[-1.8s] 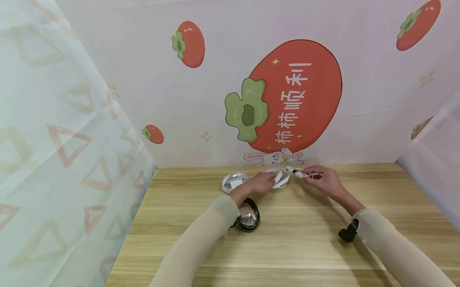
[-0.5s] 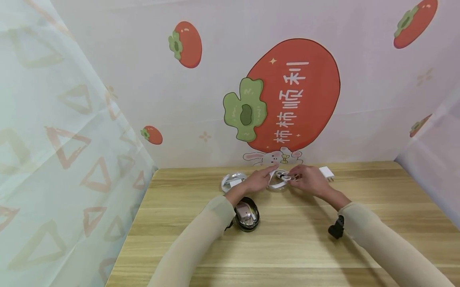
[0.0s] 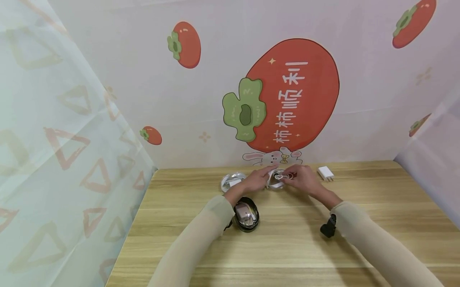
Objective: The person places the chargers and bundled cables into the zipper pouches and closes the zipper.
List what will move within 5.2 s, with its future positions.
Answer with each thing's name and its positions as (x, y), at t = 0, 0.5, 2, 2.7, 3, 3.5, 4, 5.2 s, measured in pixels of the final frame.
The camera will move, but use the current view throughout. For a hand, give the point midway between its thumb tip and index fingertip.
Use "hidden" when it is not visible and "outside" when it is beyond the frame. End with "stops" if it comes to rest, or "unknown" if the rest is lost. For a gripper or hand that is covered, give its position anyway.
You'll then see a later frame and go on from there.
bundled white cable: (282, 175) (277, 177) (276, 178) (275, 179) stops

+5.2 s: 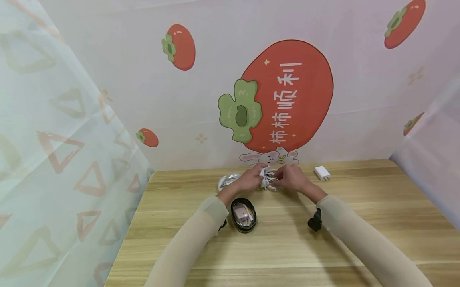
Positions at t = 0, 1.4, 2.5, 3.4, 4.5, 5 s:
right hand: (274, 183) (276, 181) (283, 176) (299, 171) (320, 172) (320, 175)

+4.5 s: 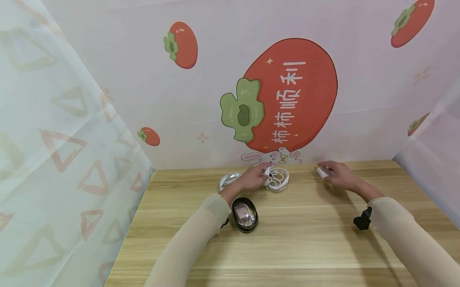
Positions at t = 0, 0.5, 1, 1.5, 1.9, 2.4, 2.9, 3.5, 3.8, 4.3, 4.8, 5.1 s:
white charger plug: (323, 172) (323, 174) (322, 174) (321, 175) (319, 174) (302, 167) (287, 168) (279, 172) (279, 174) (280, 178) stops
right hand: (322, 172) (323, 175) (321, 178) (319, 178) (318, 177) (300, 169) (285, 171) (276, 175) (276, 178) stops

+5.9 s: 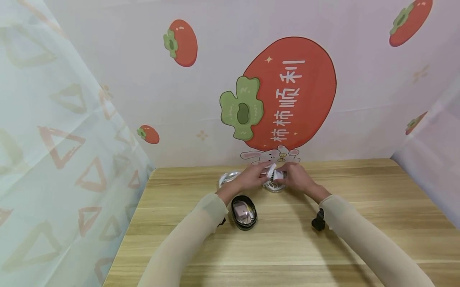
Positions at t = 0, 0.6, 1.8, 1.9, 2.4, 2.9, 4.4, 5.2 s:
white charger plug: (278, 175) (278, 174) (277, 174) (277, 174) (273, 172) (270, 173) (268, 172) hidden
left hand: (272, 170) (275, 179) (273, 177) (273, 177) (270, 178) (268, 178) (265, 180) (272, 178)
right hand: (276, 178) (280, 176) (282, 175) (282, 174) (276, 171) (272, 170) (274, 171) (282, 169)

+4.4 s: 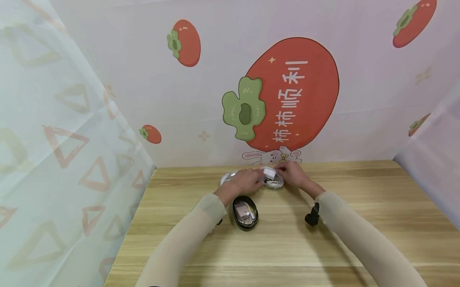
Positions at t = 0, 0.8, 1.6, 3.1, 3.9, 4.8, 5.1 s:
right hand: (276, 171) (284, 170) (285, 186) (281, 189) (285, 188) (288, 186) (285, 188)

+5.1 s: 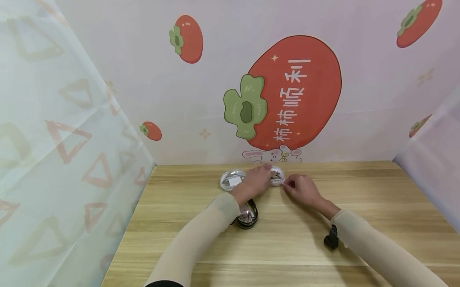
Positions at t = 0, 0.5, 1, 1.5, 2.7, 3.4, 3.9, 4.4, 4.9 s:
white clear zipper pouch: (275, 175) (271, 176) (270, 176) (271, 177) (267, 179) stops
left hand: (275, 178) (274, 185) (271, 187) (268, 184) stops
right hand: (285, 187) (279, 190) (279, 190) (284, 186) (278, 188) (274, 192) (278, 187) stops

